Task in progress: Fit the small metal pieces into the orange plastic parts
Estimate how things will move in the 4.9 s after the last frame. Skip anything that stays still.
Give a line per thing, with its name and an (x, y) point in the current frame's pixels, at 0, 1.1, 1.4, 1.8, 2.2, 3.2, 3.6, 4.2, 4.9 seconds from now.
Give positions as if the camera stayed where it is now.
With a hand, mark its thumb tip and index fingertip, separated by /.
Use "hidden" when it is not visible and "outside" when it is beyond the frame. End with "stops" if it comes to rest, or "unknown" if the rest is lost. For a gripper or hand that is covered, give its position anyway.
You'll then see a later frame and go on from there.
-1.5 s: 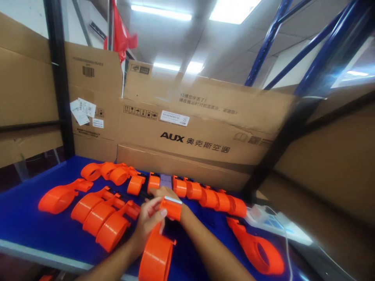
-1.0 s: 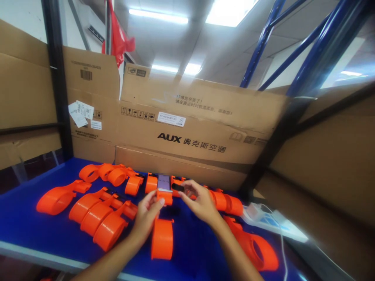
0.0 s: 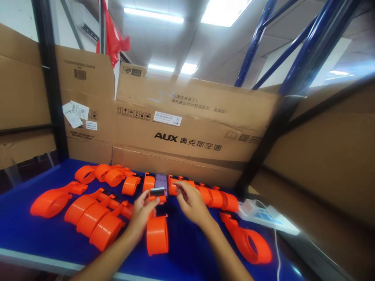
orange plastic tape dispenser: (156, 226) (156, 232) (156, 233) (157, 233) (157, 233) (156, 233) (159, 233) stops
small blue plastic piece: hidden hidden hidden hidden hidden hidden (184, 201) (172, 199) (170, 203)
right hand: (179, 193)/(172, 186) (186, 210)/(186, 208) (186, 213)/(186, 213) (185, 213)/(183, 213) (184, 214)/(182, 212) (181, 213)/(180, 209) (184, 202)/(181, 200) (173, 204)/(174, 196) (171, 207)/(174, 211)

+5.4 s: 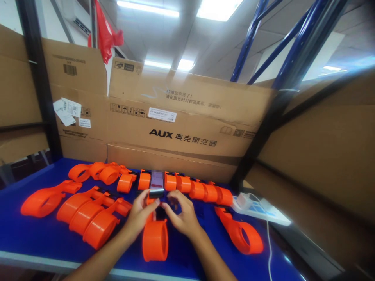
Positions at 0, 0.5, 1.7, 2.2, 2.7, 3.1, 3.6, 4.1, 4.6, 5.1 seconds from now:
orange plastic tape dispenser: (155, 231) (157, 238) (145, 222) (149, 229) (152, 225) (154, 222) (166, 206) (167, 210) (164, 206) (149, 195)
small blue plastic piece: (165, 199) (164, 197) (139, 188) (147, 191) (148, 190) (146, 189) (149, 192) (153, 196) hidden hidden
blue plastic piece: hidden hidden hidden (180, 196) (166, 192) (165, 191) (171, 189) (168, 193) (170, 195) (163, 200)
left hand: (160, 199)/(159, 192) (162, 200)/(157, 186) (141, 187)/(154, 188) (146, 191)/(156, 187) (149, 191)/(157, 186) (146, 188)/(162, 189) (151, 193)/(148, 185) (156, 197)/(150, 184) (154, 198)/(149, 180) (153, 193)/(147, 183)
right hand: (165, 204)/(166, 198) (172, 188)/(163, 183) (172, 205)/(170, 196) (174, 195)/(172, 197) (170, 193)/(166, 191) (170, 194)/(164, 185) (174, 197)/(173, 181) (170, 201)/(168, 187) (169, 201)/(169, 183) (163, 209)/(166, 187)

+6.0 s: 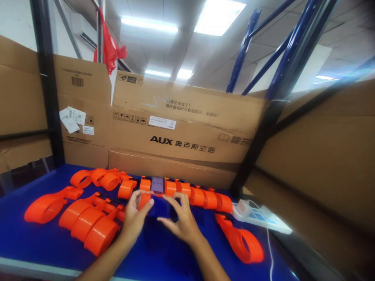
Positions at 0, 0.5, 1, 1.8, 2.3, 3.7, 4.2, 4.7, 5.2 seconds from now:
orange plastic tape dispenser: (148, 201) (149, 200) (176, 209) (161, 212) (163, 200) (111, 222) stops
orange plastic tape dispenser: (104, 232) (104, 232) (104, 232) (104, 232) (109, 235) (164, 217) (163, 219) (151, 222) (145, 216)
black roller: hidden hidden (174, 180) hidden hidden (125, 209) stops
blue plastic piece: (161, 208) (161, 206) (177, 194) hidden hidden hidden hidden hidden hidden
left hand: (152, 199)/(146, 190) (151, 199)/(147, 188) (166, 219)/(163, 194) (163, 207)/(163, 196) (111, 248)/(127, 221) (173, 222)/(172, 208) (166, 196)/(167, 194) (155, 194)/(154, 198) (150, 190)/(146, 198)
right hand: (161, 218)/(164, 196) (163, 215)/(167, 194) (183, 193)/(173, 198) (166, 232)/(166, 196) (167, 214)/(167, 189) (176, 184)/(171, 185) (169, 185)/(165, 189) (167, 199)/(168, 206) (159, 222)/(164, 224)

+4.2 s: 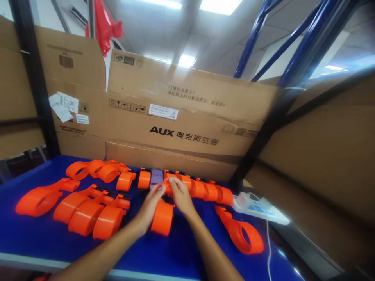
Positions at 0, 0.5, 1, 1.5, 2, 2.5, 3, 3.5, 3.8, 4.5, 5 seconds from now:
orange plastic tape dispenser: (163, 212) (151, 215) (145, 209) (148, 211) (148, 212) (149, 213) stops
small metal blade: hidden hidden hidden (164, 207) (164, 208) (162, 209) (168, 189) (173, 189) (173, 184) stops
left hand: (167, 189)/(168, 186) (155, 187)/(154, 191) (150, 183)/(145, 190) (152, 183)/(150, 189) (153, 185)/(151, 189) (153, 185)/(150, 191) (152, 186)/(151, 190) (153, 187)/(152, 190) (154, 187)/(153, 190) (154, 187)/(152, 192) (154, 187)/(154, 194)
right hand: (170, 178)/(165, 182) (168, 191)/(168, 198) (159, 215)/(165, 216) (168, 208)/(169, 209) (167, 212)/(168, 209) (164, 208)/(164, 210) (172, 188)/(170, 187) (176, 183)/(175, 187) (172, 186)/(172, 185) (173, 186)/(173, 188) (173, 187)/(173, 189)

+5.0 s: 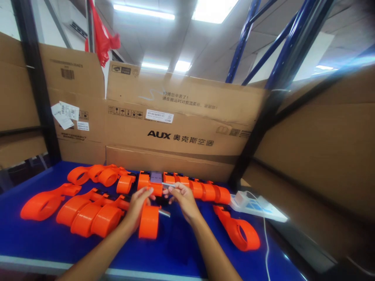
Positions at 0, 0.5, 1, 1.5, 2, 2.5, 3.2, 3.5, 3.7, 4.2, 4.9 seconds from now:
orange plastic tape dispenser: (149, 215) (149, 216) (148, 213) (149, 213) (151, 215) (149, 213) (152, 218) (155, 221) (155, 222) (154, 223) (154, 226)
small metal blade: (169, 185) (167, 185) (165, 184) (160, 183) (157, 183) (154, 182) hidden hidden hidden hidden hidden
black roller: hidden hidden hidden hidden hidden (164, 201) (164, 187) (161, 189) (160, 190) (156, 191) (158, 193)
left hand: (153, 188)/(153, 195) (152, 189)/(151, 193) (151, 187)/(148, 196) (151, 188)/(149, 196) (154, 190)/(151, 195) (150, 187)/(148, 196) (155, 191)/(155, 194) (159, 193)/(159, 192) (160, 193)/(159, 192) (160, 195)/(159, 193) (162, 198)/(160, 196)
right hand: (170, 187)/(171, 189) (166, 188)/(166, 190) (171, 185)/(170, 183) (167, 188)/(164, 183) (165, 190)/(161, 185) (166, 201)/(165, 199) (168, 192)/(166, 185) (166, 194)/(163, 187) (165, 194)/(162, 187) (177, 187)/(172, 187) (189, 200)/(194, 202)

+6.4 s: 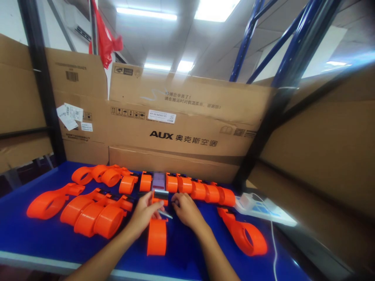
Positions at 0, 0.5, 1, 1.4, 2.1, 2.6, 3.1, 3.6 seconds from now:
orange plastic tape dispenser: (157, 229) (158, 227) (158, 224) (157, 224) (158, 225) (156, 234) stops
small blue plastic piece: (173, 202) (171, 193) (168, 192) (166, 197) (165, 197) (164, 196) (162, 201) (162, 199)
left hand: (164, 199)/(163, 196) (163, 197)/(163, 194) (160, 194)/(160, 192) (159, 194)/(158, 192) (161, 195)/(160, 192) (163, 199)/(162, 187) (167, 206)/(167, 192) (164, 200)/(166, 192)
right hand: (175, 203)/(172, 203) (170, 194)/(170, 191) (169, 194)/(171, 189) (166, 198)/(167, 197) (165, 200)/(167, 202) (172, 191)/(167, 186) (167, 194)/(165, 192) (164, 194)/(164, 191)

